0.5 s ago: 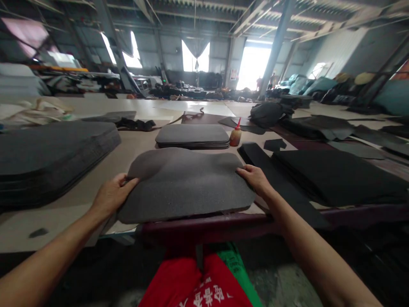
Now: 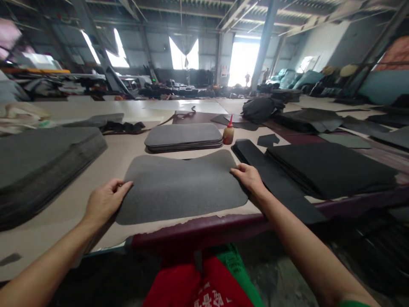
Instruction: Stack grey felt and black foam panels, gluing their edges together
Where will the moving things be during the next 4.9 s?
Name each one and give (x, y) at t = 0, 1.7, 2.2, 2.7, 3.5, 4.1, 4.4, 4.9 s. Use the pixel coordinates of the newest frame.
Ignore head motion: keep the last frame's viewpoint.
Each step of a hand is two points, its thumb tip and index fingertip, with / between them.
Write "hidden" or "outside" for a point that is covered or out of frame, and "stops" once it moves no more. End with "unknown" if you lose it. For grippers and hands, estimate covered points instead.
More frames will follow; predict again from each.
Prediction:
grey felt panel: (183, 185) (196, 186) (199, 186) (199, 185) (196, 188) (191, 185) (189, 187) (188, 189)
left hand: (131, 183)/(128, 186) (132, 178)/(130, 186) (137, 184)/(135, 189) (137, 186)/(134, 190) (138, 187)/(143, 188) (173, 190)/(174, 185) (178, 195)/(179, 182) (177, 195)/(179, 182)

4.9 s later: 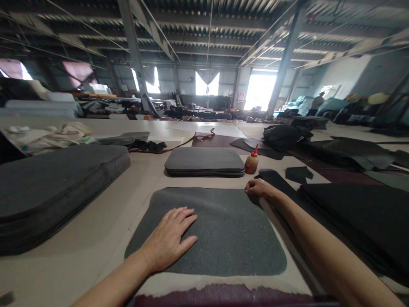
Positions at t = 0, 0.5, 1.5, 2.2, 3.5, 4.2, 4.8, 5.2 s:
right hand: (246, 193)/(248, 192) (247, 192)/(249, 192) (188, 185)/(186, 186) (170, 191)/(176, 190) (190, 179)/(190, 177) (190, 191)/(192, 193) (184, 190)/(188, 188) (184, 189)/(190, 189)

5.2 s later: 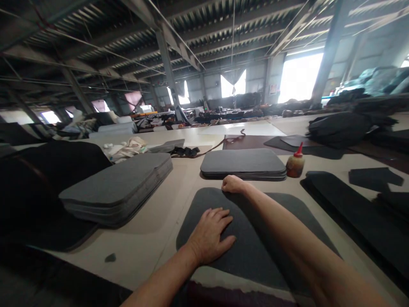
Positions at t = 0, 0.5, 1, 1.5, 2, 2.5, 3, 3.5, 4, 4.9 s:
left hand: (234, 240)/(234, 220) (233, 239)/(234, 220) (232, 237)/(234, 221) (230, 233)/(232, 219) (233, 236)/(232, 221) (232, 235)/(233, 223) (232, 213)/(232, 205) (208, 201)/(203, 191) (218, 238)/(216, 216) unknown
right hand: (220, 190)/(225, 190) (223, 192)/(224, 187) (235, 202)/(242, 189) (226, 199)/(231, 192) (304, 234)/(312, 212) (257, 213)/(261, 195) (259, 207)/(272, 197) (269, 203)/(288, 198) (265, 256)/(267, 228) unknown

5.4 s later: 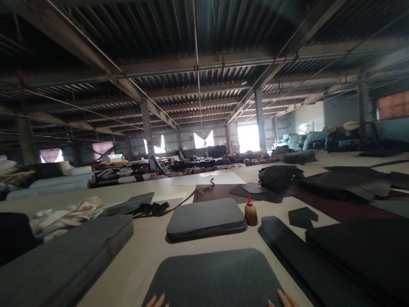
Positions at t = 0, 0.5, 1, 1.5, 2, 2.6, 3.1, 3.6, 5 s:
grey felt panel: hidden (214, 294) (216, 296) outside outside outside outside outside (215, 293)

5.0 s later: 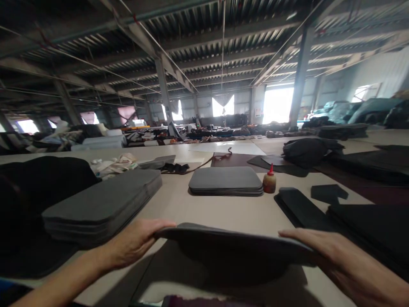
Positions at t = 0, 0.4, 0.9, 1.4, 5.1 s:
grey felt panel: (233, 235) (213, 136) (223, 174) (220, 175) (222, 178)
black foam panel: (233, 258) (212, 164) hidden hidden hidden
left hand: (163, 234)/(177, 229) (177, 143)/(179, 142) (195, 180)/(199, 180) (190, 173)/(189, 175) unknown
right hand: (304, 258)/(283, 240) (252, 145)/(249, 145) (256, 182)/(248, 180) (256, 186)/(248, 183) (395, 256)/(404, 245)

